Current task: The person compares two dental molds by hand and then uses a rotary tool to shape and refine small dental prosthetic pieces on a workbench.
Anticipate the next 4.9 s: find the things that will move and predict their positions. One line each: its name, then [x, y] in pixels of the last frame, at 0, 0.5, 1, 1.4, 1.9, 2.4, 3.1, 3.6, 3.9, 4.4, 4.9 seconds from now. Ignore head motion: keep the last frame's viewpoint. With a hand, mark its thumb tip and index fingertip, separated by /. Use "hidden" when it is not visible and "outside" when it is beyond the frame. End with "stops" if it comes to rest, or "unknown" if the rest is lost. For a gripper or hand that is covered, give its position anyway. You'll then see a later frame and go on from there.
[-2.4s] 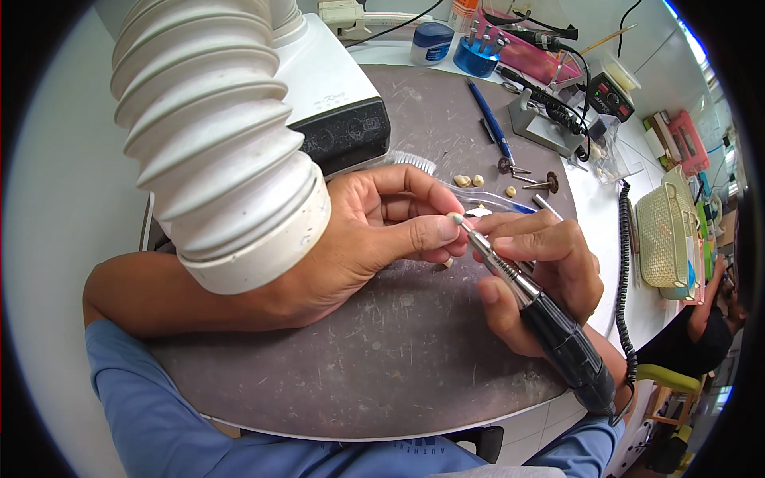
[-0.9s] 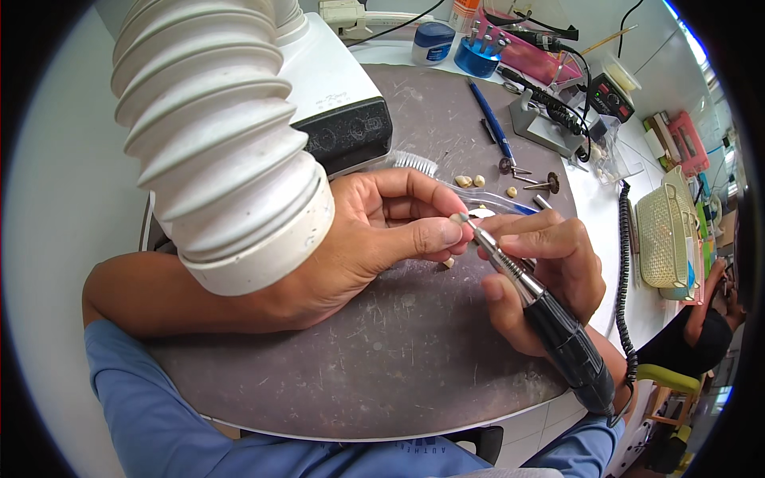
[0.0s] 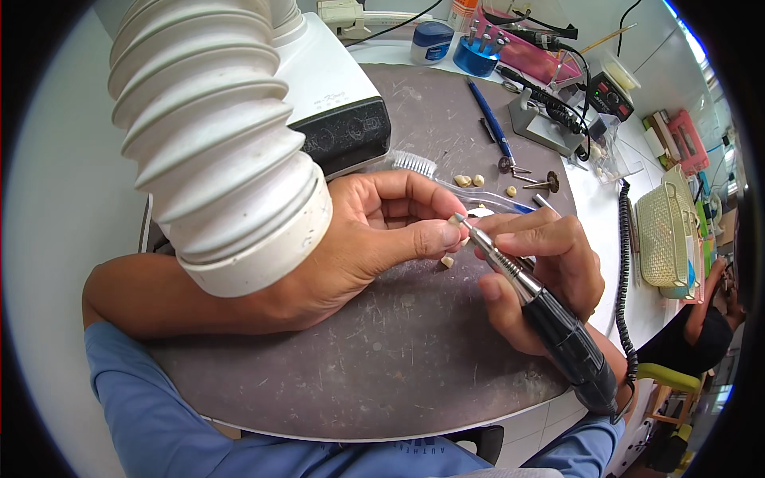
black and silver rotary handpiece: [549, 320] [551, 318] [549, 323] [549, 323] [553, 321] [549, 324] [537, 340] [549, 318] stops
right hand: [478, 278]/[503, 241] [484, 275]/[510, 236] [484, 280]/[510, 238] [484, 279]/[510, 237] [487, 274]/[515, 235] [483, 287]/[509, 241] [468, 306]/[496, 274] [483, 284]/[515, 246] [486, 282]/[518, 242] stops

